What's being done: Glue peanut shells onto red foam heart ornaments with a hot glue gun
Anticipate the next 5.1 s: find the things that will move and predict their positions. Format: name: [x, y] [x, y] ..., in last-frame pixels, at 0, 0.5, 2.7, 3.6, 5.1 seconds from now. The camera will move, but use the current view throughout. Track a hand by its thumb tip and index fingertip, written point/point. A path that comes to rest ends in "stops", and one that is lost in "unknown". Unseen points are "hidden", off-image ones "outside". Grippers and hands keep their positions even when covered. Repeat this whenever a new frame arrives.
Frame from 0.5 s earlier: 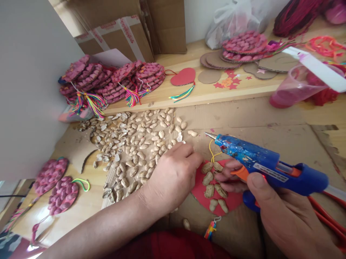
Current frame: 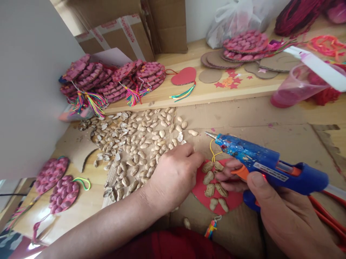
blue hot glue gun: hidden [263, 164] [332, 162] outside [302, 149]

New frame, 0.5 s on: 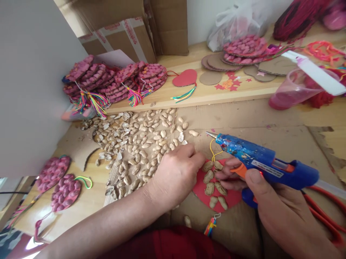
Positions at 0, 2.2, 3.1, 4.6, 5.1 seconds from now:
blue hot glue gun: [261, 163] [323, 160] outside [296, 148] [295, 147]
right hand: [245, 171]/[233, 165] [332, 164]/[269, 157] outside/[285, 151] [308, 155]/[256, 155] [306, 153]/[254, 154]

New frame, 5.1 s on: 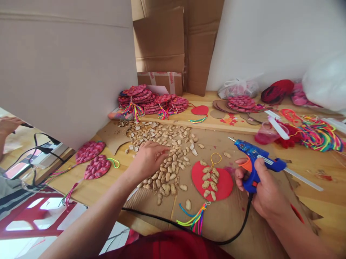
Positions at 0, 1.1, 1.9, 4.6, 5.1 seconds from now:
left hand: [168, 154]/[170, 152] [199, 145]/[201, 147] [196, 140]/[200, 140] [159, 166]/[165, 168] [160, 163]/[166, 165]

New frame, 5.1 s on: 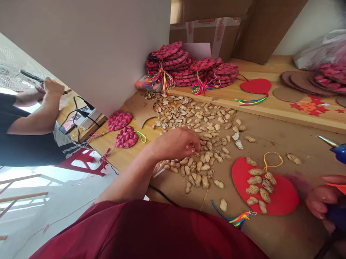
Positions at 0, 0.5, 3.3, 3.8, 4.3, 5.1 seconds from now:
left hand: [192, 149]/[199, 153] [196, 150]/[195, 153] [186, 132]/[193, 136] [192, 138]/[193, 138] [192, 138]/[191, 141] [215, 135]/[203, 139]

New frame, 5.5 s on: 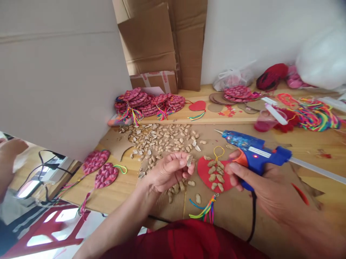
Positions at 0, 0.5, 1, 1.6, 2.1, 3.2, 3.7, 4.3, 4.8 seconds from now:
blue hot glue gun: [254, 150] [229, 174] [226, 189] [231, 192] [266, 195] [272, 192] [229, 197] [251, 196] [279, 207]
peanut shell half: [190, 160] [195, 185] [193, 194] [195, 197] [192, 203] [182, 189] [195, 208] [177, 192] [205, 212]
left hand: [189, 162]/[187, 167] [196, 190]/[197, 187] [194, 209]/[194, 186] [197, 208]/[201, 189] [190, 209]/[196, 197] [182, 194]/[189, 181] [194, 214]/[202, 202] [175, 196]/[182, 185] [208, 222]/[211, 202]
right hand: [228, 162]/[229, 157] [200, 185]/[202, 172] [197, 190]/[200, 180] [199, 194]/[205, 183] [229, 188]/[233, 177] [235, 183]/[238, 176] [201, 208]/[204, 192] [218, 198]/[220, 183] [249, 216]/[244, 206]

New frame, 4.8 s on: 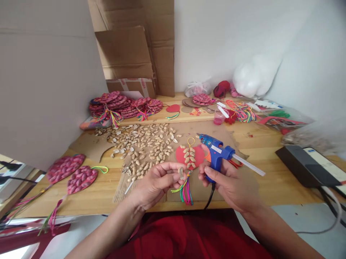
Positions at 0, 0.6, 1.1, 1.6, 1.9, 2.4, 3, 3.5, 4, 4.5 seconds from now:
blue hot glue gun: [215, 150] [262, 139] [230, 134] [227, 136] [225, 138] stops
red-handled scissors: [232, 162] [232, 162] [232, 162] [232, 162] [226, 157] [248, 178] [200, 191] [182, 187] [179, 189] [181, 187]
peanut shell half: [181, 173] [195, 189] [192, 192] [192, 192] [192, 191] [191, 184] [183, 180] [181, 183] stops
left hand: [183, 175]/[185, 168] [196, 195]/[199, 187] [192, 198]/[196, 190] [190, 197]/[195, 191] [191, 196]/[196, 190] [194, 190]/[194, 183] [180, 180]/[188, 173] [176, 180]/[185, 178] [176, 182]/[186, 181] [177, 183]/[186, 182]
right hand: [206, 166]/[205, 164] [251, 151]/[264, 144] [228, 142]/[235, 138] [229, 141]/[234, 141] [235, 163]/[235, 162] [258, 185]/[265, 191] [220, 191]/[223, 191] [208, 188]/[218, 186] [204, 190]/[213, 186] [205, 191]/[213, 187]

